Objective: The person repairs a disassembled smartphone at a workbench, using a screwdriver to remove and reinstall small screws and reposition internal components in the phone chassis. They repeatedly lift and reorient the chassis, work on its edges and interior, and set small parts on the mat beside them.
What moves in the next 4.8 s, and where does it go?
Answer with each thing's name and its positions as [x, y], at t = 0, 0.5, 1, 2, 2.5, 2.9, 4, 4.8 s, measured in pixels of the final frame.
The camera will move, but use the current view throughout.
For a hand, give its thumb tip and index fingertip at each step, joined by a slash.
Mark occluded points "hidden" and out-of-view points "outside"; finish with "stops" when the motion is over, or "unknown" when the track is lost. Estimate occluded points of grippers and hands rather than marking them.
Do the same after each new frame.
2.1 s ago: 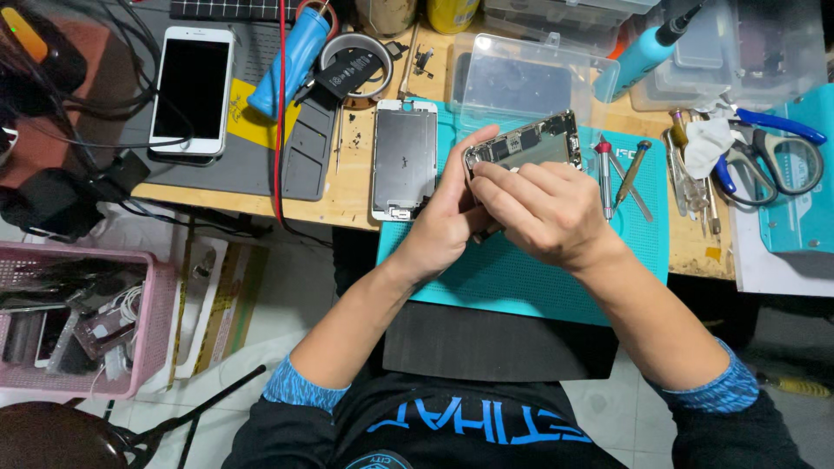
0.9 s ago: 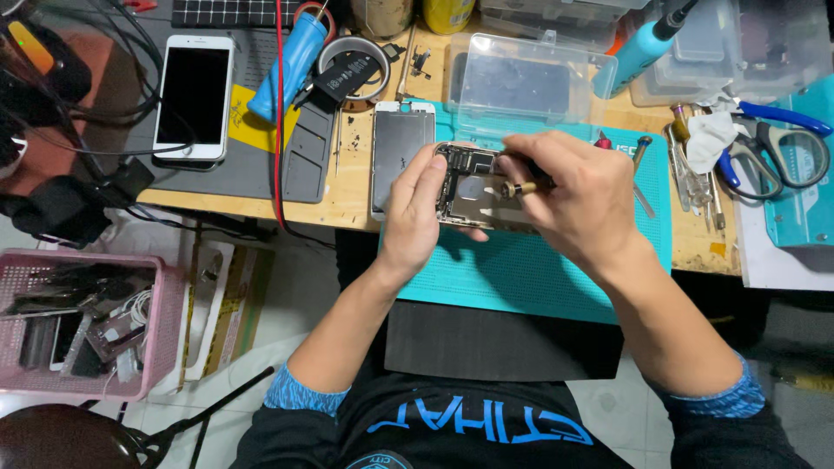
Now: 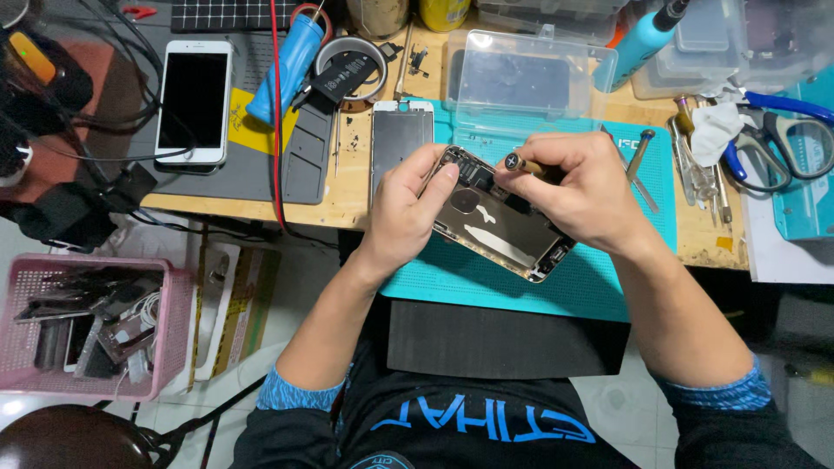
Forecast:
open smartphone chassis: [499, 218] [482, 220] [474, 209] [455, 213] [451, 215] stops
brass precision screwdriver: [530, 168] [512, 178] [533, 143] [509, 151] [512, 147] [512, 142] [499, 150] [500, 154]
left hand: [455, 167]/[469, 159] [456, 173]/[458, 174] [467, 176]/[465, 164] [461, 157]/[457, 167] [455, 159]/[450, 173] [456, 158]/[454, 170] [461, 163]/[453, 167] [466, 164]/[442, 176]
right hand: [504, 178]/[504, 176] [498, 191]/[497, 185] [498, 157]/[505, 148] [482, 171]/[486, 177] [488, 158]/[489, 171] [485, 159]/[487, 163] [481, 162]/[473, 172] [484, 166]/[478, 174]

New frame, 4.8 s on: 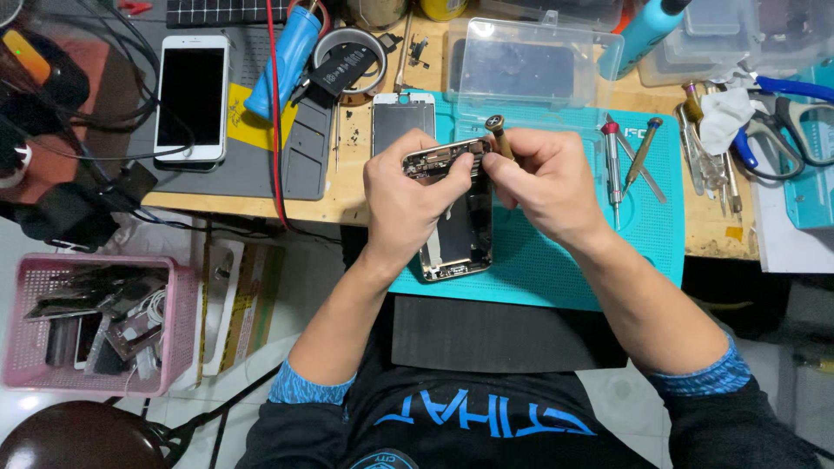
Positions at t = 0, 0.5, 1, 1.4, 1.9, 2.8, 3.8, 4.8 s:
open smartphone chassis: [452, 211] [456, 212] [456, 213] [459, 207] [478, 193] [493, 190] [474, 143] [381, 110]
brass precision screwdriver: [503, 146] [507, 146] [507, 146] [503, 139] [536, 153] [544, 147] [582, 147] [647, 113]
left hand: [468, 157]/[444, 169] [471, 159]/[450, 170] [471, 161]/[449, 172] [463, 147]/[449, 157] [447, 138]/[454, 140] [446, 140]/[454, 153] [398, 146]/[417, 122] [315, 131]/[322, 102]
right hand: [487, 158]/[481, 167] [480, 159]/[481, 170] [486, 160]/[480, 167] [489, 155]/[478, 153] [508, 166]/[506, 167] [510, 156]/[514, 152] [539, 152]/[578, 83] [613, 97]/[612, 118]

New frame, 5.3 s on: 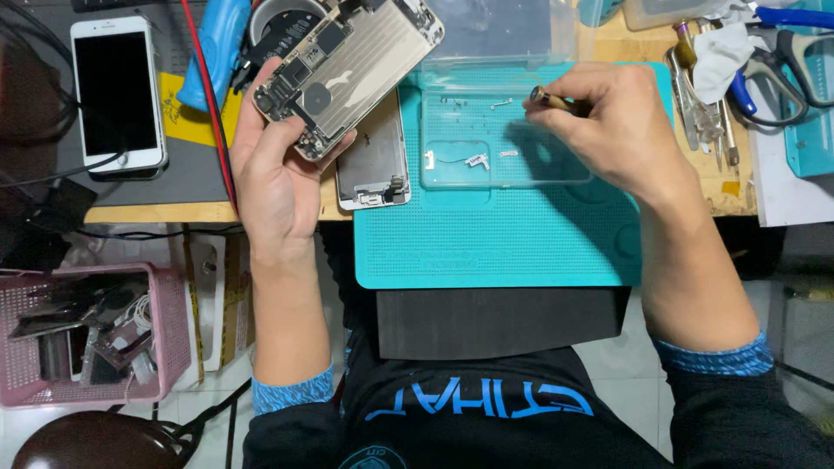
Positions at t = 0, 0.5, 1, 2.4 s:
open smartphone chassis: [349, 70] [344, 69] [370, 70] [398, 137]
brass precision screwdriver: [560, 104] [564, 92] [660, 23] [688, 27]
left hand: [293, 121]/[277, 58] [322, 142]/[293, 65] [305, 110]/[312, 74] [348, 139]/[341, 84]
right hand: [544, 112]/[538, 100] [546, 99]/[545, 89] [633, 19]/[608, 39] [667, 43]/[638, 54]

